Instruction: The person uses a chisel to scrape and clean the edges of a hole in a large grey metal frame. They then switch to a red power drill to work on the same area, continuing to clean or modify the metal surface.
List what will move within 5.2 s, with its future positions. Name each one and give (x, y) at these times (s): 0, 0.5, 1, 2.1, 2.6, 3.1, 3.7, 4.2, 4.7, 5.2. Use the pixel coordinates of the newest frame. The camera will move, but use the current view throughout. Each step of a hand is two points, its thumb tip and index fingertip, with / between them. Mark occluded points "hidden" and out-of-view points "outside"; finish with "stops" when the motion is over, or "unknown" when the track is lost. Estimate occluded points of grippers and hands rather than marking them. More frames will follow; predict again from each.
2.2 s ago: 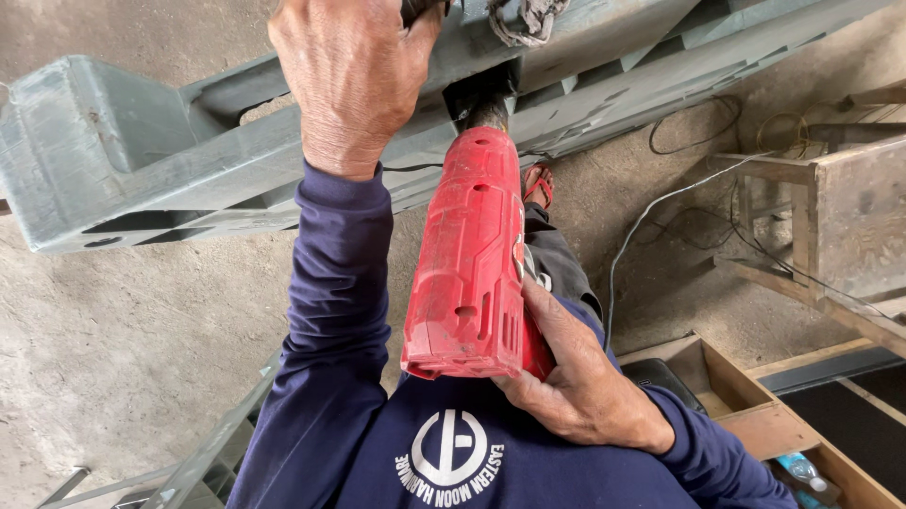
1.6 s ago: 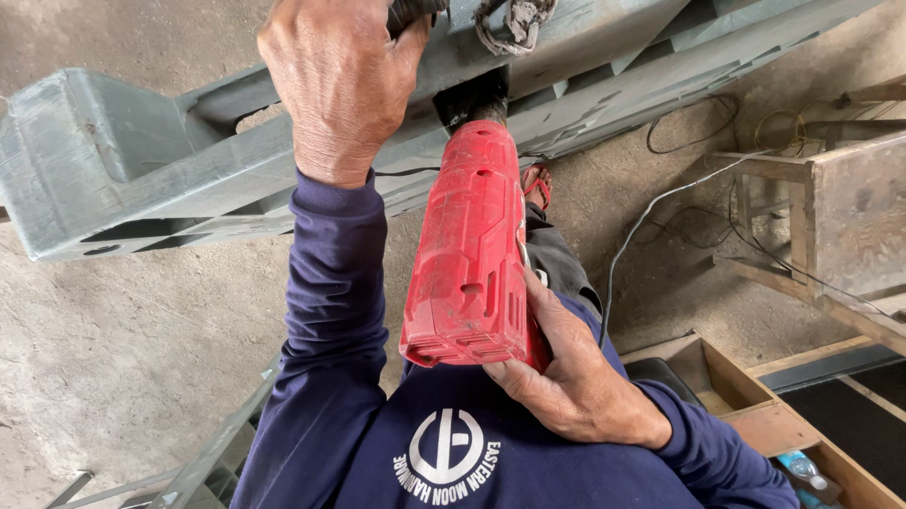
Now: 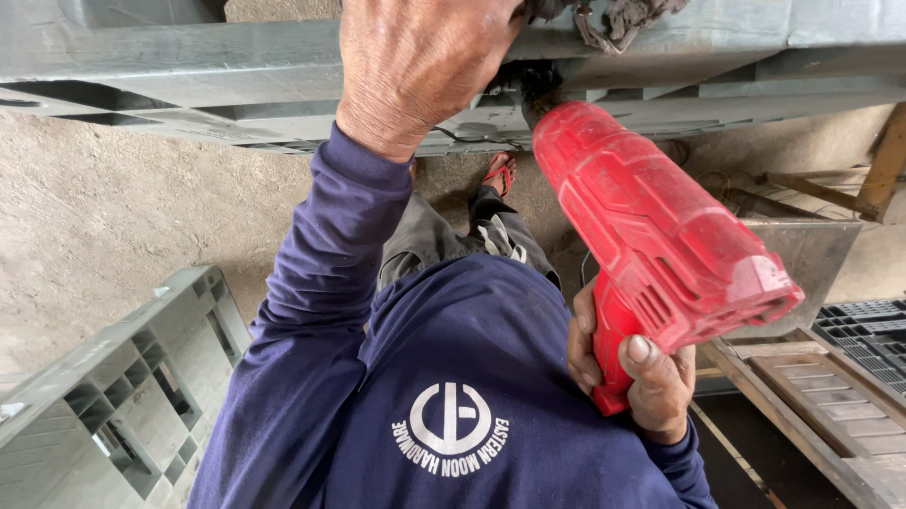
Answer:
red heat gun: (651, 233) (642, 233) (656, 221) (646, 235) (651, 228) (645, 223) (636, 227) (629, 222) stops
chisel-tipped iron with green and black handle: hidden outside outside outside outside outside outside outside outside (476, 60)

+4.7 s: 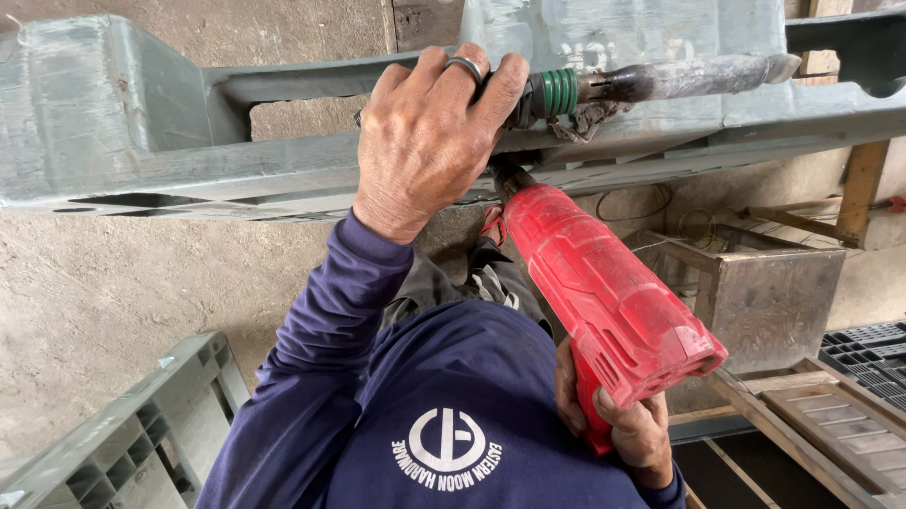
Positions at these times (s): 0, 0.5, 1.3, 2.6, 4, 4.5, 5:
red heat gun: (603, 290) (600, 287) (626, 272) (624, 261) (647, 263) (644, 268) (642, 268)
chisel-tipped iron with green and black handle: (600, 88) (467, 161) (419, 279) (427, 288) (446, 302) (432, 298) (428, 286)
left hand: (486, 92)/(513, 53) (418, 225)/(386, 192) (438, 327)/(416, 309) (423, 342)/(404, 321) (430, 367)/(408, 357) (421, 364)/(396, 345) (417, 361)/(379, 323)
right hand: (609, 399)/(569, 365) (605, 392)/(570, 367) (653, 379)/(607, 342) (666, 374)/(612, 316) (687, 379)/(633, 321) (679, 378)/(628, 323) (684, 384)/(632, 333)

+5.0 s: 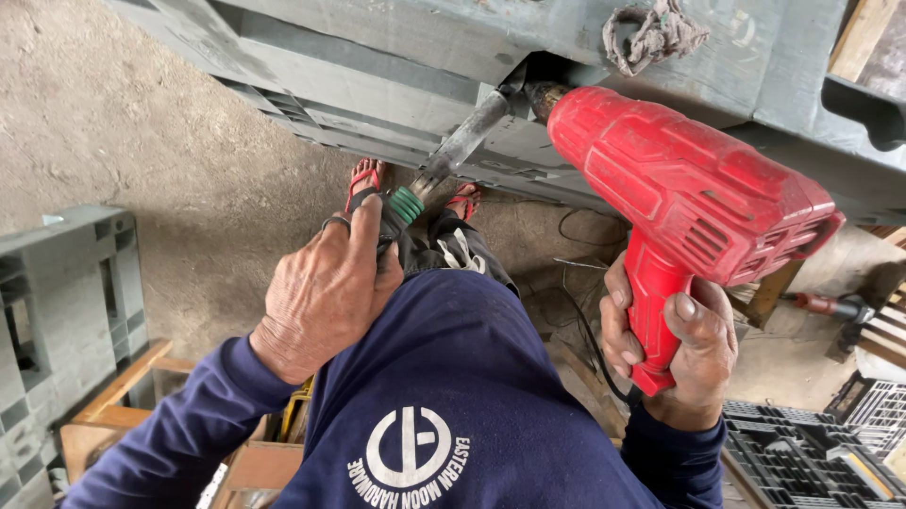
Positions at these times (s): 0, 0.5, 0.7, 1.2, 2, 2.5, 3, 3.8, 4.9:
red heat gun: (677, 187) (677, 188) (680, 193) (686, 203) (678, 196) (674, 205) (667, 213) (674, 192) (669, 190)
chisel-tipped iron with green and black handle: (433, 173) (432, 163) (439, 152) (461, 136) (458, 133) (463, 130) (477, 123) (453, 152) (424, 186)
left hand: (394, 251)/(368, 195) (358, 233)/(358, 170) (376, 216)/(349, 191) (405, 208)/(369, 180) (395, 216)/(365, 220) (406, 217)/(382, 192) (407, 199)/(382, 194) (405, 244)/(378, 242) (354, 272)/(337, 208)
right hand: (693, 302)/(634, 267) (696, 301)/(635, 262) (691, 306)/(633, 274) (691, 319)/(634, 278) (685, 311)/(630, 266) (675, 316)/(617, 294) (657, 319)/(609, 297) (688, 311)/(626, 265) (682, 314)/(627, 261)

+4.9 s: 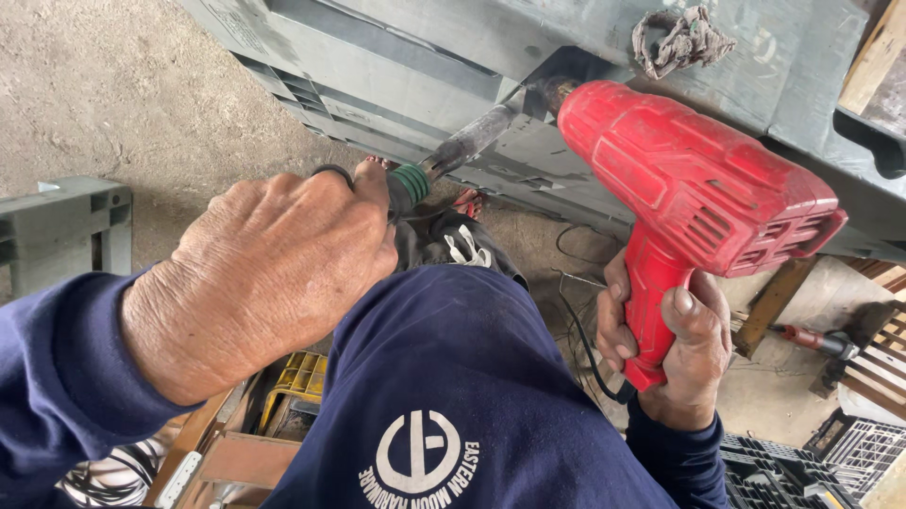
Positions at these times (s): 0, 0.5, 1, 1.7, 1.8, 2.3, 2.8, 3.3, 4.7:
red heat gun: (685, 180) (609, 254) (519, 236) (515, 225) (537, 232) (680, 231) (691, 212) (683, 206) (677, 198)
chisel-tipped iron with green and black handle: (444, 158) (443, 182) (435, 171) (430, 168) (434, 165) (433, 166) (438, 164) (437, 166) (432, 170)
left hand: (366, 235)/(355, 171) (371, 250)/(366, 181) (364, 230)/(369, 172) (366, 228)/(377, 170) (366, 228)/(378, 168) (369, 223)/(370, 163) (373, 220)/(369, 162) (373, 226)/(370, 167) (371, 228)/(365, 174)
right hand: (690, 297)/(636, 252) (572, 340)/(552, 314) (489, 336)/(510, 285) (488, 325)/(511, 271) (506, 320)/(503, 290) (653, 326)/(606, 284) (673, 311)/(641, 244) (662, 305)/(628, 247) (669, 301)/(624, 243)

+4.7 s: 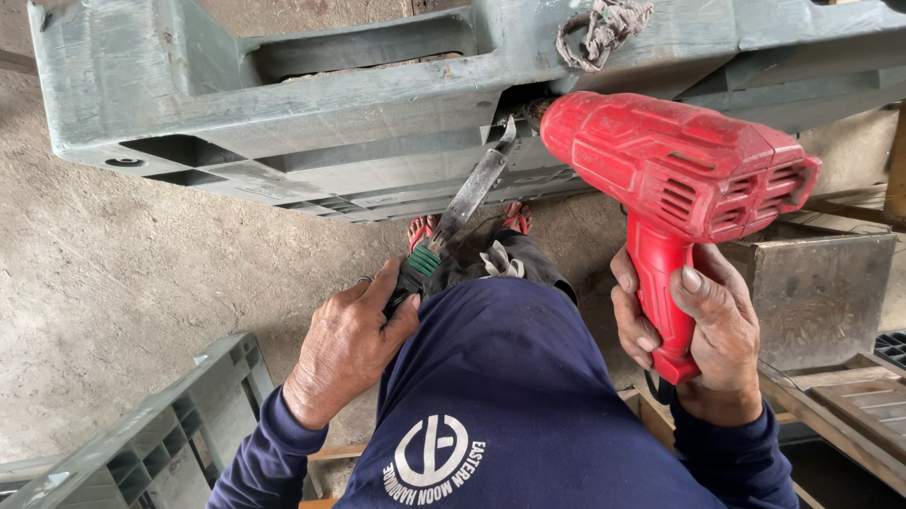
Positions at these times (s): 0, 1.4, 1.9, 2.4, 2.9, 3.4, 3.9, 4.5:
red heat gun: (662, 167) (667, 170) (656, 167) (657, 161) (658, 162) (669, 160) (676, 189) (583, 273)
left hand: (418, 302)/(395, 258) (426, 313)/(401, 271) (431, 317)/(403, 272) (433, 319)/(403, 277) (432, 320)/(402, 279) (430, 319)/(402, 278) (425, 316)/(402, 271) (416, 314)/(399, 265)
right hand: (695, 270)/(638, 223) (714, 273)/(651, 228) (707, 268)/(639, 231) (708, 263)/(641, 221) (704, 265)/(641, 226) (709, 271)/(652, 232) (704, 296)/(646, 256) (571, 362)/(571, 354)

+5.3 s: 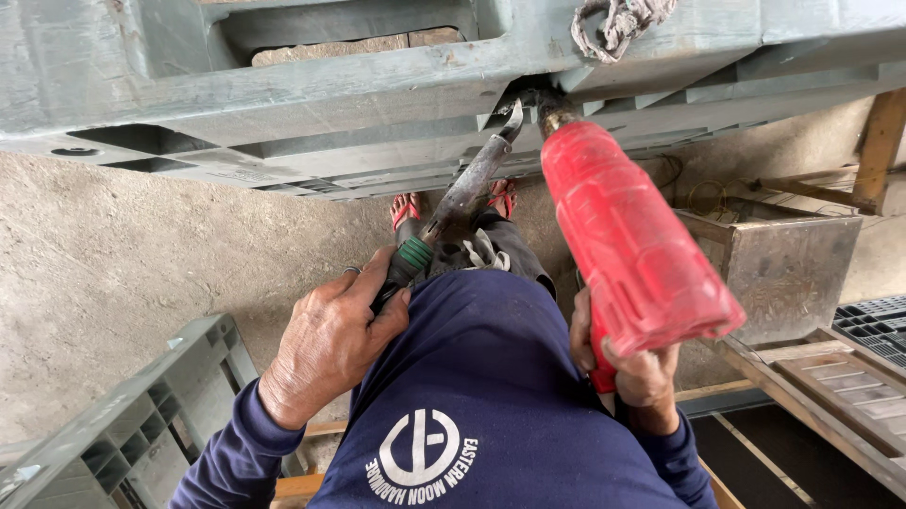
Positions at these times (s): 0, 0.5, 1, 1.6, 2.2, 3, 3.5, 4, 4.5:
red heat gun: (630, 238) (681, 184) (684, 182) (685, 178) (698, 172) (691, 157) (680, 142) stops
left hand: (407, 297)/(387, 246) (411, 299)/(389, 246) (412, 299)/(388, 248) (412, 295)/(388, 243) (413, 298)/(387, 247) (415, 301)/(388, 252) (423, 311)/(392, 265) (428, 316)/(396, 270) (429, 317)/(397, 271)
right hand: (618, 342)/(595, 276) (692, 299)/(639, 257) (694, 295)/(639, 265) (703, 298)/(645, 242) (719, 300)/(654, 244) (727, 274)/(662, 208) (736, 256)/(653, 194) (740, 254)/(662, 197) (739, 255)/(659, 201)

